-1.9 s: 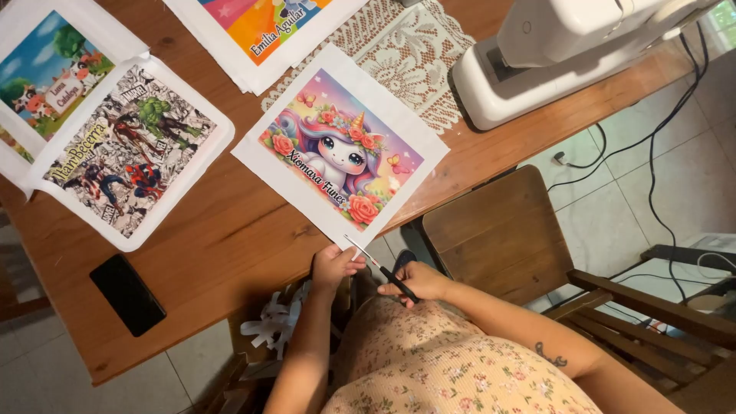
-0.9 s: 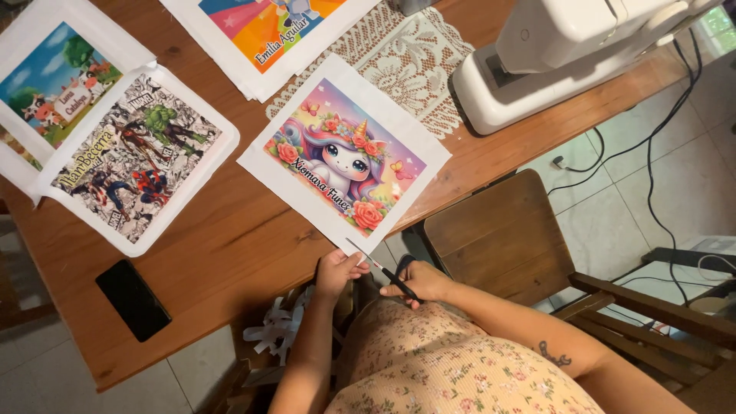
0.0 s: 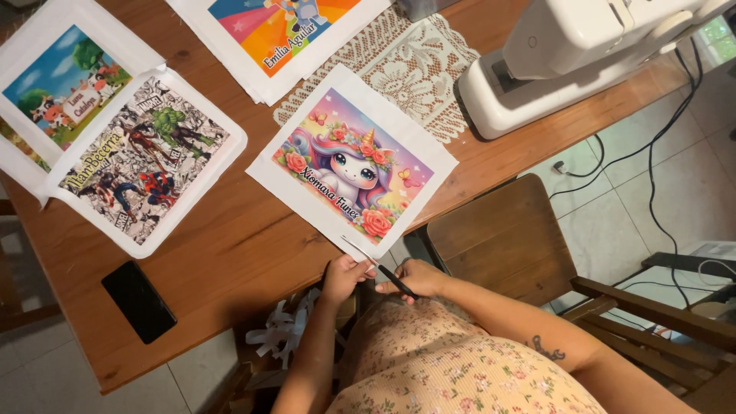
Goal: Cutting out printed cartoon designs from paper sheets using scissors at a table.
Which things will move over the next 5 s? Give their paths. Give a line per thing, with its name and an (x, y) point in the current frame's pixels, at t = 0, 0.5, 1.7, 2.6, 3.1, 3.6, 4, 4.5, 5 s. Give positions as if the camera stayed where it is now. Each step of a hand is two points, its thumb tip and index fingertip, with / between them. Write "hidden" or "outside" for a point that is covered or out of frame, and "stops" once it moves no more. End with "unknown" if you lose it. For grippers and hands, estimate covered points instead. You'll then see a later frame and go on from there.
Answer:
black-handled scissors: (379, 267) (373, 263) (362, 260) (357, 256) (354, 254) (350, 251) (341, 247) (336, 247) (329, 245)
unicorn print sheet: (352, 164) (351, 165) (352, 173) (352, 177) (351, 180) (353, 182) stops
white trimmed strip: hidden hidden hidden (350, 259) (348, 260) (352, 262) (383, 284) (383, 279) (382, 277)
left hand: (369, 262)/(370, 262) (369, 266)/(371, 265) (374, 273)/(381, 268) (377, 280)/(381, 283) (381, 281)/(386, 286) (385, 279)/(388, 279) (388, 282)/(383, 280) (390, 284)/(386, 283) (392, 285)/(391, 294)
right hand: (379, 293)/(400, 294) (371, 289)/(393, 291) (369, 287)/(382, 287) (363, 281)/(379, 284) (362, 276)/(375, 280) (355, 272)/(367, 272) (348, 269)/(364, 271) (338, 266)/(361, 267) (331, 268)/(354, 267)

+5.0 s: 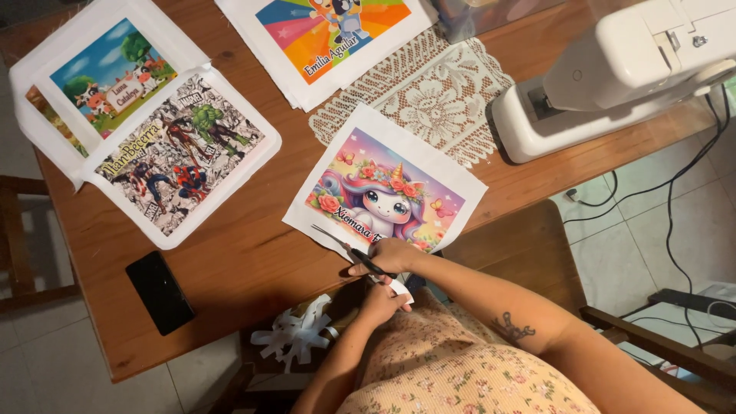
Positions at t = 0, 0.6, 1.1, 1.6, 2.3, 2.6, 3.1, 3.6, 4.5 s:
black-handled scissors: (353, 252) (345, 248) (341, 247) (335, 243) (322, 240) (322, 238) (317, 237) (315, 234) (375, 158)
unicorn print sheet: (385, 195) (385, 195) (384, 195) (382, 195) (381, 196) (379, 196) (379, 196) (379, 197) (401, 177)
white trimmed strip: (398, 287) (392, 284) (387, 281) (381, 279) (368, 273) (364, 272) (363, 270) (374, 285) hidden
left hand: (407, 297)/(406, 305) (410, 300)/(410, 310) (409, 301)/(409, 312) (409, 303)/(411, 313) (410, 305)/(410, 314) (407, 305)/(408, 314) (407, 305)/(408, 313) (386, 319)/(381, 322) (363, 298)/(369, 291)
right hand: (354, 274)/(376, 275) (346, 271)/(369, 271) (350, 269)/(364, 269) (339, 266)/(355, 267) (328, 264)/(345, 263) (329, 262)/(346, 262) (318, 257)/(340, 260) (314, 256)/(341, 258) (374, 157)/(402, 147)

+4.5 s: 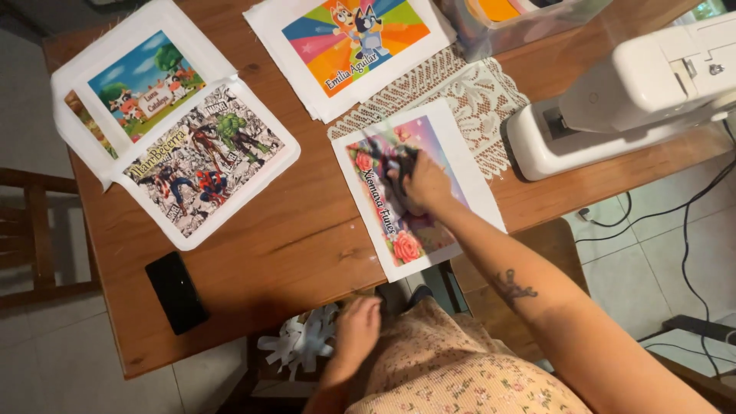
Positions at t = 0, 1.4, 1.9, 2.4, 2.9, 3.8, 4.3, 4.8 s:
black-handled scissors: (391, 170) (421, 216) (447, 282) (453, 310) (436, 310) (428, 304) stops
unicorn print sheet: (416, 190) (384, 194) stops
left hand: (373, 308)/(379, 302) (365, 211)/(349, 184) (342, 241)/(336, 235) (386, 268)/(387, 278) (396, 274)/(384, 277) (394, 275)/(383, 279) (393, 277)/(386, 281) (395, 278)/(389, 281)
right hand: (390, 169)/(417, 160) (433, 240)/(438, 216) (449, 311)/(463, 306) (456, 335)/(475, 334) (435, 330)/(453, 330) (426, 329)/(448, 331) stops

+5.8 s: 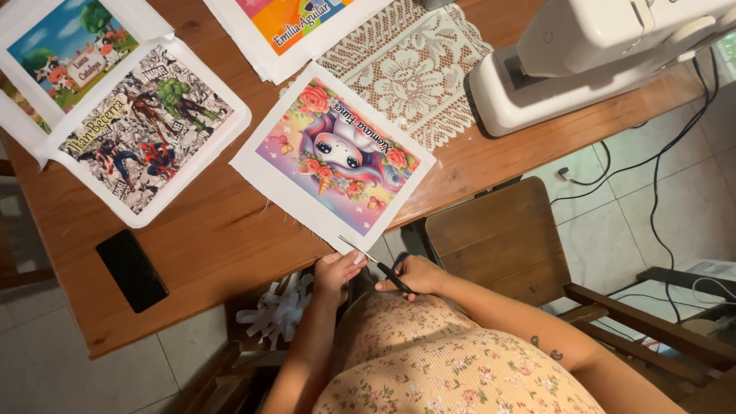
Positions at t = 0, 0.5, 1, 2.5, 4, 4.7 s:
black-handled scissors: (378, 265) (376, 262) (371, 260) (362, 253) (342, 248) (333, 244)
unicorn print sheet: (335, 159) (337, 161) (338, 165) (341, 169) (343, 174) (343, 176)
white trimmed strip: hidden hidden hidden (352, 256) (336, 251) (327, 246)
left hand: (358, 249)/(355, 253) (363, 254)/(360, 255) (367, 256)/(364, 257) (370, 264)/(370, 260) (370, 271)/(374, 274) (374, 272)/(373, 274)
right hand: (378, 291)/(400, 291) (374, 289)/(398, 289) (369, 287)/(393, 286) (369, 279)/(384, 278) (351, 269)/(362, 272) (342, 272)/(352, 274)

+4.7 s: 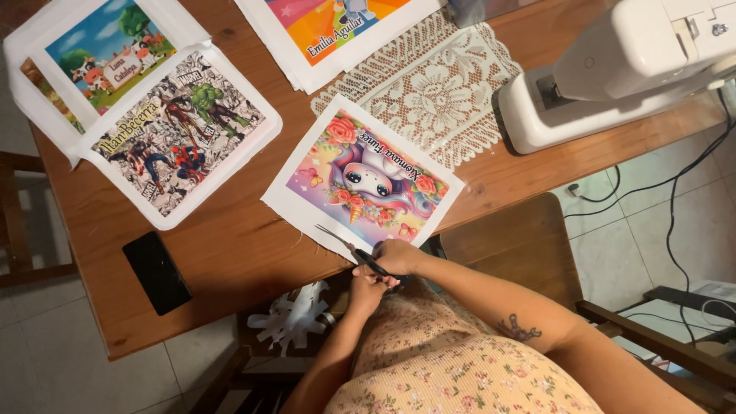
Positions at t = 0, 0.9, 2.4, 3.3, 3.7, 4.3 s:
black-handled scissors: (357, 252) (349, 247) (333, 238) (313, 235) (311, 233) (301, 229)
white trimmed strip: (345, 253) (387, 278) (380, 273) (366, 269) (364, 266) (355, 262)
right hand: (366, 280)/(374, 282) (350, 265)/(371, 270) (337, 258)/(353, 258) (313, 257)/(334, 258) (320, 257)/(330, 261) (307, 253)/(322, 254)

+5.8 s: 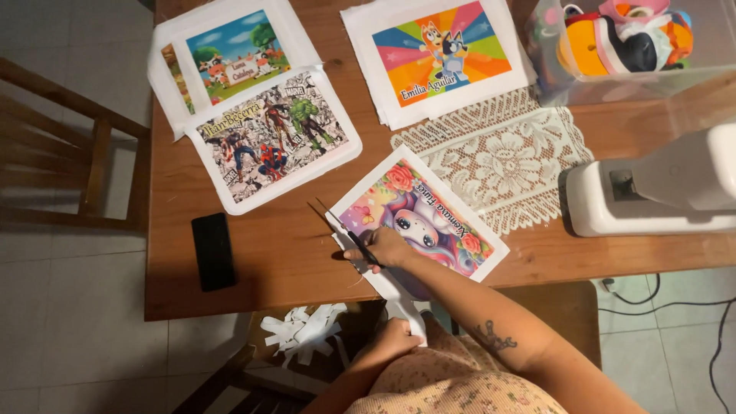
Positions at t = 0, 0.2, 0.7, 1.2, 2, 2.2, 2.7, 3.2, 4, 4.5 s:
black-handled scissors: (352, 237) (358, 242) (401, 242) (404, 228) (422, 259) (422, 257) (415, 249) (429, 228) (429, 217) (428, 218)
unicorn print sheet: (415, 224) (416, 222) (414, 222) (421, 222) (432, 245) (431, 249) (417, 252) (416, 247) (422, 250) (421, 250)
white trimmed strip: (389, 290) (389, 300) (305, 340) hidden hidden hidden hidden hidden hidden hidden
left hand: (420, 340)/(406, 341) (383, 345)/(383, 346) (298, 363)/(297, 363) (410, 296)/(410, 293) (360, 227)/(355, 223) (361, 214)/(361, 214) (374, 202)/(373, 202) (386, 198)/(386, 199) (411, 224)/(407, 218) (409, 223)/(403, 218)
right hand: (342, 255)/(370, 259) (354, 261)/(380, 272) (434, 256)/(429, 232) (423, 250)/(430, 226) (427, 283)/(434, 276) (423, 282)/(430, 278) (412, 272)/(424, 268) (443, 255)/(452, 244) (447, 237)/(461, 226) (449, 237)/(461, 224)

